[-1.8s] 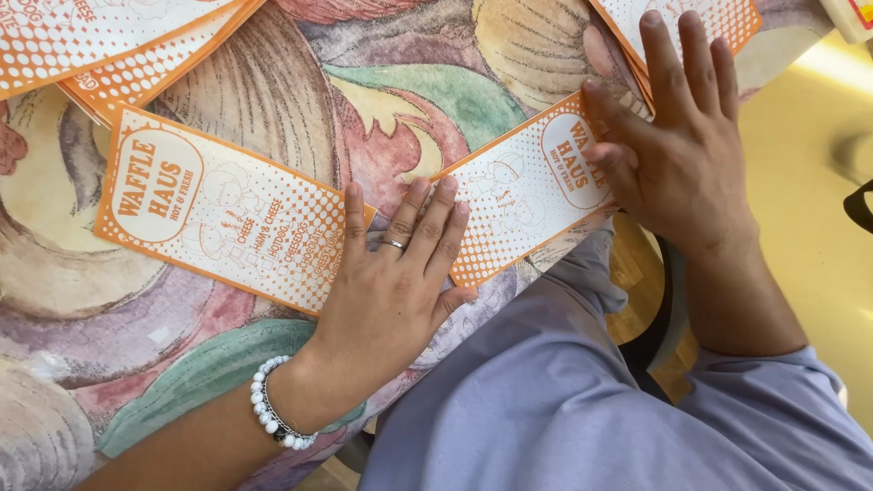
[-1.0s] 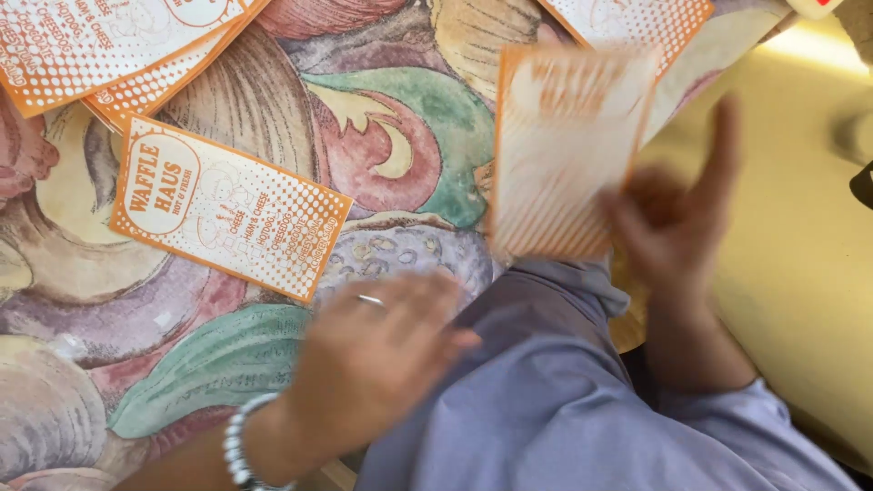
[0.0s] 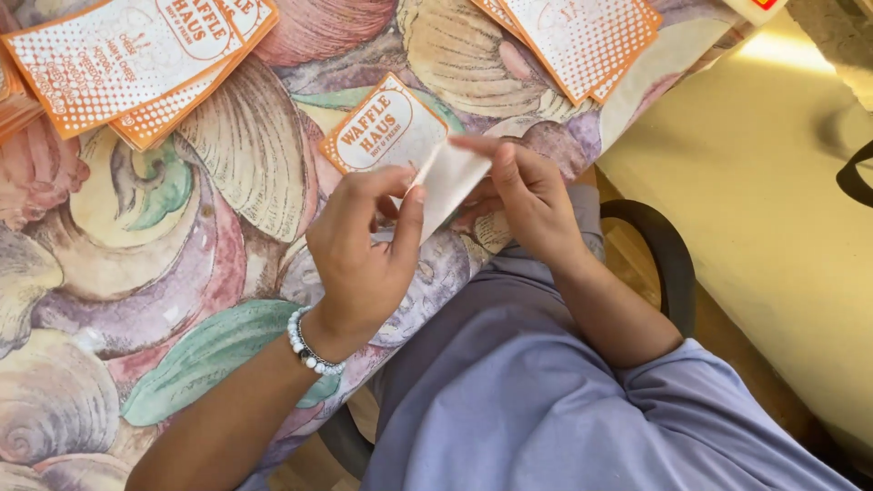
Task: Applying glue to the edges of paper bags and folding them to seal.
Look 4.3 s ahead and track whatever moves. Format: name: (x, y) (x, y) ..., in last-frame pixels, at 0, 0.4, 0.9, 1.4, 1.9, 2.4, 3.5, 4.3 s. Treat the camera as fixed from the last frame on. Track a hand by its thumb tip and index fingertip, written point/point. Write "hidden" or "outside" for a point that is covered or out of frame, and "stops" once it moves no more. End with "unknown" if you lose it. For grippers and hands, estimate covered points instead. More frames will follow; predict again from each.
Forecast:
orange and white Waffle Haus paper bag: (406, 157) (386, 160) (406, 140) stops
white glue bottle with red nozzle: (757, 8) (754, 2) outside (749, 64) (746, 159) (528, 206) (510, 207) (518, 190)
left hand: (417, 190)/(411, 180) (351, 220)/(380, 163) (393, 227)/(392, 181) (425, 234)/(435, 163) (432, 202)/(441, 138) (417, 236)/(433, 169) (412, 246)/(427, 169) (411, 245)/(427, 165)
right hand: (499, 149)/(454, 141) (472, 145)/(459, 138) (728, 6)/(761, 22) (811, 16)/(802, 26) (696, 165)/(686, 174) (509, 205)/(535, 181) (499, 197)/(536, 189) (500, 173)/(527, 163)

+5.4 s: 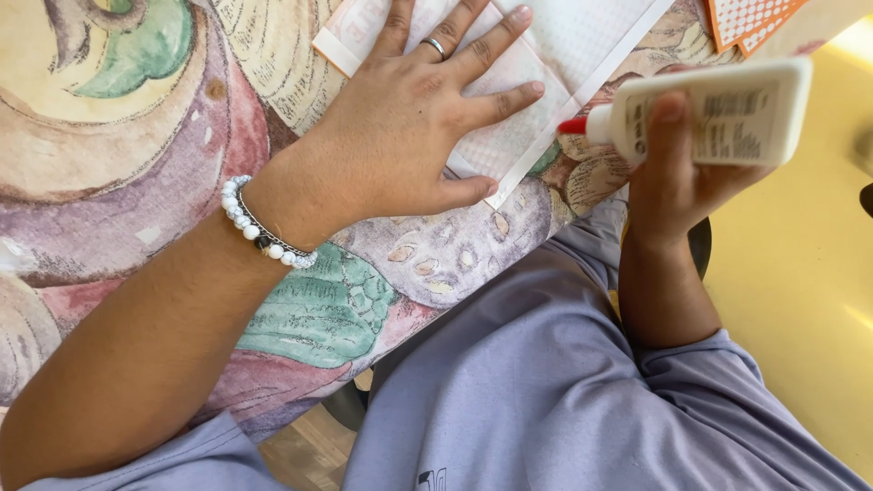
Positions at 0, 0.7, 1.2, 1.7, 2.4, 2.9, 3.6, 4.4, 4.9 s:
orange and white Waffle Haus paper bag: (511, 41) (475, 46) (442, 52) (441, 62) (431, 66) (442, 75) (438, 78) (441, 79) (443, 72)
white glue bottle with red nozzle: (698, 116) (793, 89) (801, 87) (729, 76) (768, 40) (609, 210) (605, 197) (608, 194) (646, 162)
left hand: (492, 190)/(537, 90) (527, 173)/(534, 74) (494, 167)/(499, 90) (472, 186)/(511, 140) (481, 181)/(517, 122) (465, 203)/(484, 130) stops
right hand: (677, 92)/(728, 85) (846, 73)/(801, 59) (816, 75)/(784, 49) (692, 58)/(743, 38) (741, 14)/(819, 11) (563, 209)/(619, 169) (564, 182)/(601, 159) (569, 188)/(686, 196) (609, 149)/(716, 142)

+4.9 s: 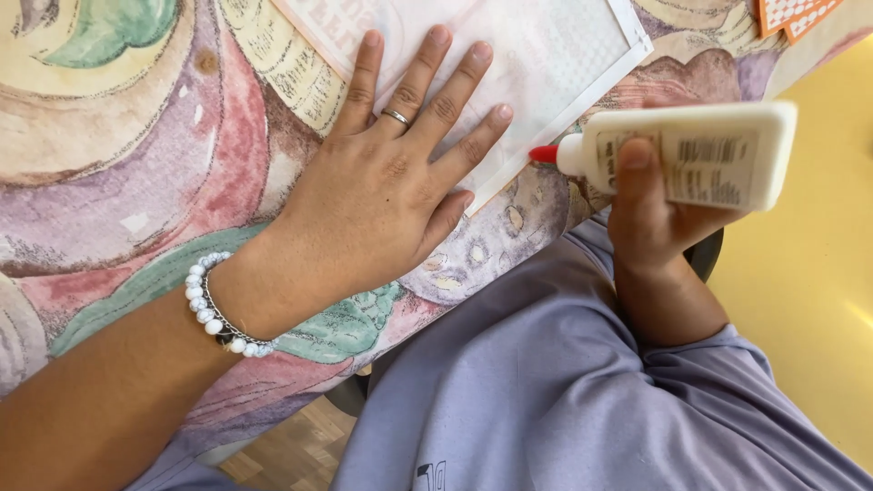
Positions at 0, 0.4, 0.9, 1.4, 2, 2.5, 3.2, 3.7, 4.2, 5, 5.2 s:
orange and white Waffle Haus paper bag: (464, 48) (462, 43) (464, 44) (480, 49) (468, 47) (462, 49) (573, 109) (596, 110) (537, 104) (750, 138) (742, 130)
white glue bottle with red nozzle: (679, 155) (751, 108) (777, 88) (787, 113) (799, 142) (769, 135) hidden hidden hidden outside outside
left hand: (476, 191)/(509, 110) (481, 192)/(518, 107) (480, 194)/(517, 111) (458, 124)/(449, 64) (408, 42)/outside (409, 40)/outside (491, 104)/(518, 81) (591, 223)/(513, 136) (441, 113)/(454, 75) (770, 102)/(772, 39) (724, 98)/(728, 50)
right hand: (638, 139)/(763, 138) (717, 77)/(836, 82) (756, 65)/(869, 70) unknown

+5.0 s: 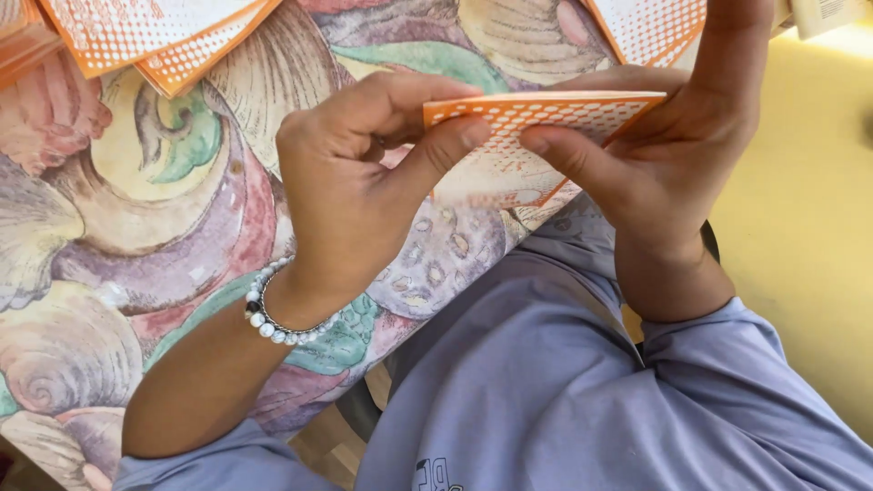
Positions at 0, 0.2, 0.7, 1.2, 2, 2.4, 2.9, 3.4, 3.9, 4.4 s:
orange and white Waffle Haus paper bag: (525, 147) (515, 143) (505, 165) (483, 154) (485, 129) (503, 129) (484, 134) (478, 82) (516, 131) (538, 97)
left hand: (486, 125)/(471, 94) (469, 128)/(455, 103) (450, 124)/(449, 114) (436, 112)/(435, 93) (398, 99)/(400, 87) (416, 101)/(415, 97) (431, 132)/(430, 113) (313, 89)/(289, 76) (436, 108)/(425, 101) (418, 92)/(405, 74)
right hand: (530, 126)/outside (545, 113)/outside (575, 87)/outside (536, 101)/outside (546, 137)/outside (576, 88)/outside (459, 167)/(480, 64) (576, 179)/outside (602, 136)/outside (670, 41)/outside

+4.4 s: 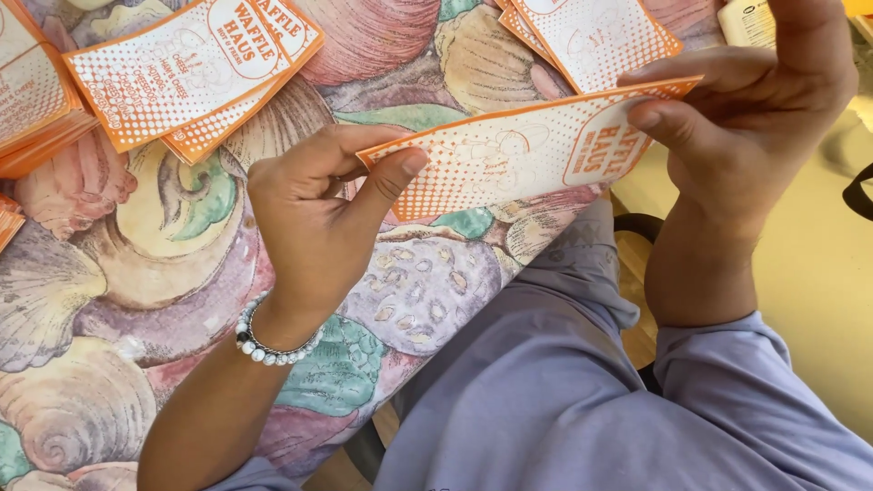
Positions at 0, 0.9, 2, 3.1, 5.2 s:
orange and white Waffle Haus paper bag: (518, 150) (530, 158) (469, 183) (470, 183) hidden
small stack of orange and white paper bags: (587, 41) (587, 41) (587, 41) (587, 41) (618, 10)
left hand: (415, 152)/(403, 137) (404, 149)/(403, 141) (451, 271)/(422, 199) (443, 268)/(418, 201) outside
right hand: (628, 98)/outside (650, 85)/outside (431, 226)/(409, 163) (484, 183)/(484, 127) (619, 37)/(658, 22)

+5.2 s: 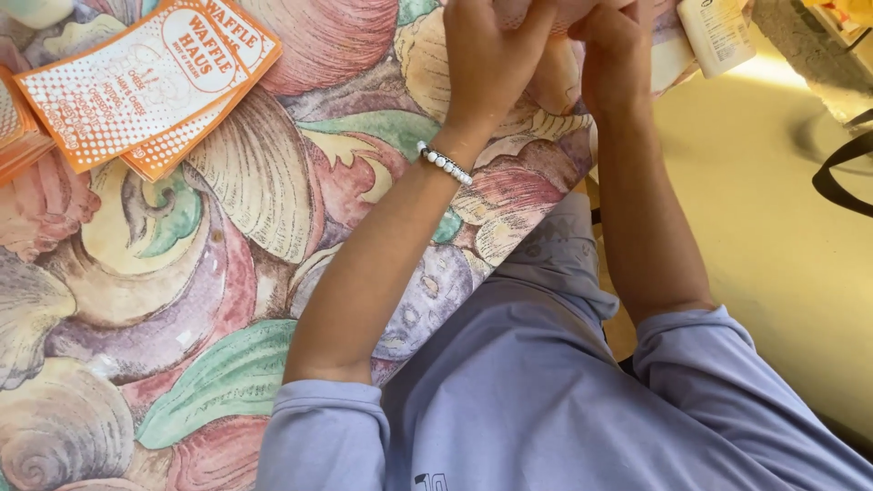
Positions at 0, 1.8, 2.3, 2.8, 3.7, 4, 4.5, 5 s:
orange and white Waffle Haus paper bag: hidden hidden hidden hidden (137, 238) (148, 292) (154, 293) (145, 298)
orange and white Waffle Haus paper bag: hidden hidden hidden hidden (186, 187) (232, 178) (234, 198) (245, 216)
orange and white Waffle Haus paper bag: hidden hidden hidden hidden (224, 159) (260, 152) (305, 136) (323, 123)
orange and white Waffle Haus paper bag: (134, 89) (134, 86) (130, 109) (153, 152) (304, 134) (335, 140) (376, 115) (395, 91)
left hand: outside (182, 159)/(113, 129) (185, 140)/(47, 99) outside/(99, 120) (207, 235)/(180, 226) (178, 312)/(16, 299) (248, 329)/(205, 267) (291, 310)/(292, 263)
right hand: (577, 34)/(614, 19) (216, 129)/(145, 45) (187, 97)/(186, 103) (193, 80)/(198, 106) (294, 157)/(276, 121) (329, 149)/(324, 132) (358, 113)/(344, 67) (391, 105)/(392, 97)

